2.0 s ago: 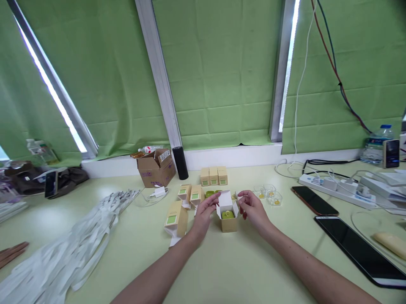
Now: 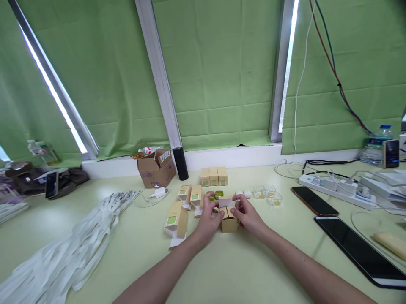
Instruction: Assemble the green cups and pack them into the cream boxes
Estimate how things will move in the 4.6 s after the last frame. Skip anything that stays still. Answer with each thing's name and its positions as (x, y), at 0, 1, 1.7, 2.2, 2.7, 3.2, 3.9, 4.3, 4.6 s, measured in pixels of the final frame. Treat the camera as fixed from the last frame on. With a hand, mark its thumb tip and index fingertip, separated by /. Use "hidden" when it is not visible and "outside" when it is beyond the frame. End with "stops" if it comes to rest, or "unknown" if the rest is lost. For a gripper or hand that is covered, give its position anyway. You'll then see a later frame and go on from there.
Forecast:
left hand: (226, 211)/(217, 196) (224, 212)/(222, 210) (221, 216)/(221, 212) (220, 217)/(221, 217) (220, 219)/(221, 220) (219, 221)/(221, 223) (214, 214)/(221, 208) (215, 219)/(219, 221) (211, 215)/(218, 206)
right hand: (230, 209)/(232, 203) (236, 207)/(233, 205) (238, 215)/(235, 214) (238, 217)/(236, 217) (239, 219)/(237, 219) (238, 220)/(239, 223) (241, 223)/(238, 214) (239, 209)/(239, 209) (240, 221)/(239, 211)

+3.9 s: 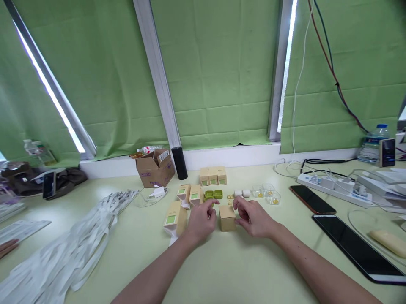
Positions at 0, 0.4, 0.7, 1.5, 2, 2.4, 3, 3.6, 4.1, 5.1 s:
cream box with green label: (227, 218) (227, 215) (227, 214) (227, 212) (227, 211) (227, 212) (227, 209) (235, 179) (233, 178) (229, 173)
left hand: (214, 213)/(220, 207) (214, 218)/(218, 220) (210, 214)/(217, 205) (216, 215)/(219, 218) (211, 212)/(217, 214) (210, 211)/(215, 212) (212, 211)/(218, 212) (216, 215)/(222, 214) stops
right hand: (240, 222)/(237, 212) (238, 208)/(238, 208) (239, 220)/(238, 210) (241, 212)/(238, 211) (247, 216)/(240, 211) (240, 217)/(234, 205) (236, 210)/(230, 200) (241, 181)/(236, 174) (241, 185)/(236, 181) (234, 183)/(228, 177)

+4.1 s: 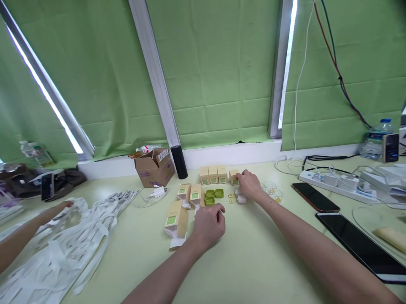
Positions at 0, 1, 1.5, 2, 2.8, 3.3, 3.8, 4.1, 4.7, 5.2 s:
green square cup: (209, 201) (209, 201) (209, 201) (209, 201) (210, 201) (211, 202) (230, 204) (233, 206) (231, 208) (229, 207)
left hand: (218, 215)/(224, 215) (218, 216)/(224, 215) (219, 218)/(226, 218) (220, 218)/(226, 218) (207, 211)/(209, 211) (202, 212)/(207, 216) (222, 214)/(229, 211) (222, 213)/(225, 200) (229, 213)/(227, 204) (226, 206)/(227, 218)
right hand: (242, 183)/(237, 180) (235, 182)/(229, 176) (245, 179)/(239, 171) (240, 180)/(236, 170) (238, 217)/(236, 217) (237, 216)/(234, 212) (234, 212)/(230, 199) (235, 215)/(231, 199) (234, 217)/(232, 194) (230, 213)/(229, 200)

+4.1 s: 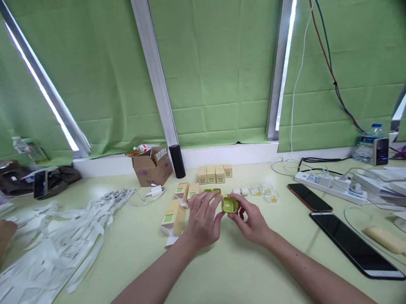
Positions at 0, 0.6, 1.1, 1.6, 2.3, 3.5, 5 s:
green square cup: (230, 204) (228, 205) (226, 205) (228, 210) (216, 197) (214, 196) (220, 201)
small yellow plastic ring piece: hidden hidden hidden hidden hidden (228, 213) (236, 197)
left hand: (219, 211)/(222, 199) (226, 211)/(224, 203) (223, 204)/(223, 216) (218, 215)/(233, 202) (217, 206)/(214, 191) (216, 202)/(211, 190) (221, 209)/(220, 193)
right hand: (231, 213)/(228, 198) (231, 215)/(229, 193) (227, 211)/(226, 199) (225, 214)/(226, 205) (232, 214)/(225, 206) (235, 211)/(226, 207) (236, 199)/(236, 194)

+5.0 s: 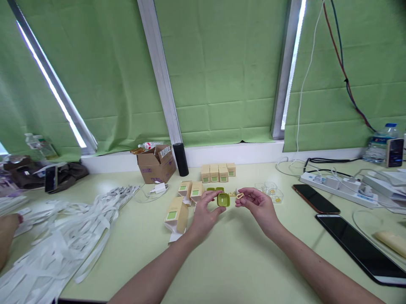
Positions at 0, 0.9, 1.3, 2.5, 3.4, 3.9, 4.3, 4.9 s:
green square cup: (223, 200) (229, 208) (229, 209) (227, 204) stops
small yellow plastic ring piece: (240, 196) (233, 207) (232, 209) (227, 204) hidden hidden hidden hidden
left hand: (224, 208)/(224, 192) (234, 217)/(232, 200) (234, 217)/(233, 201) (230, 212)/(228, 196) (223, 203)/(225, 205) (224, 205)/(225, 209) stops
right hand: (240, 198)/(240, 193) (238, 207)/(232, 207) (238, 208)/(232, 210) (240, 212)/(231, 203) (237, 210)/(233, 198) stops

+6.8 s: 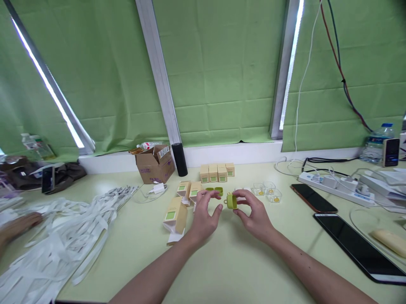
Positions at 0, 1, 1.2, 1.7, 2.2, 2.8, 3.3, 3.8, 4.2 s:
left hand: (220, 205)/(220, 195) (226, 211)/(226, 198) (225, 212)/(227, 199) (225, 211)/(227, 198) (225, 210)/(226, 199) (226, 210)/(226, 198) (225, 208)/(223, 197) (222, 201)/(221, 210) (220, 200)/(223, 216)
right hand: (238, 209)/(233, 196) (236, 211)/(228, 207) (236, 211)/(227, 206) (236, 210)/(228, 208) (236, 211)/(226, 208) (237, 211)/(225, 205) (235, 213)/(230, 197) stops

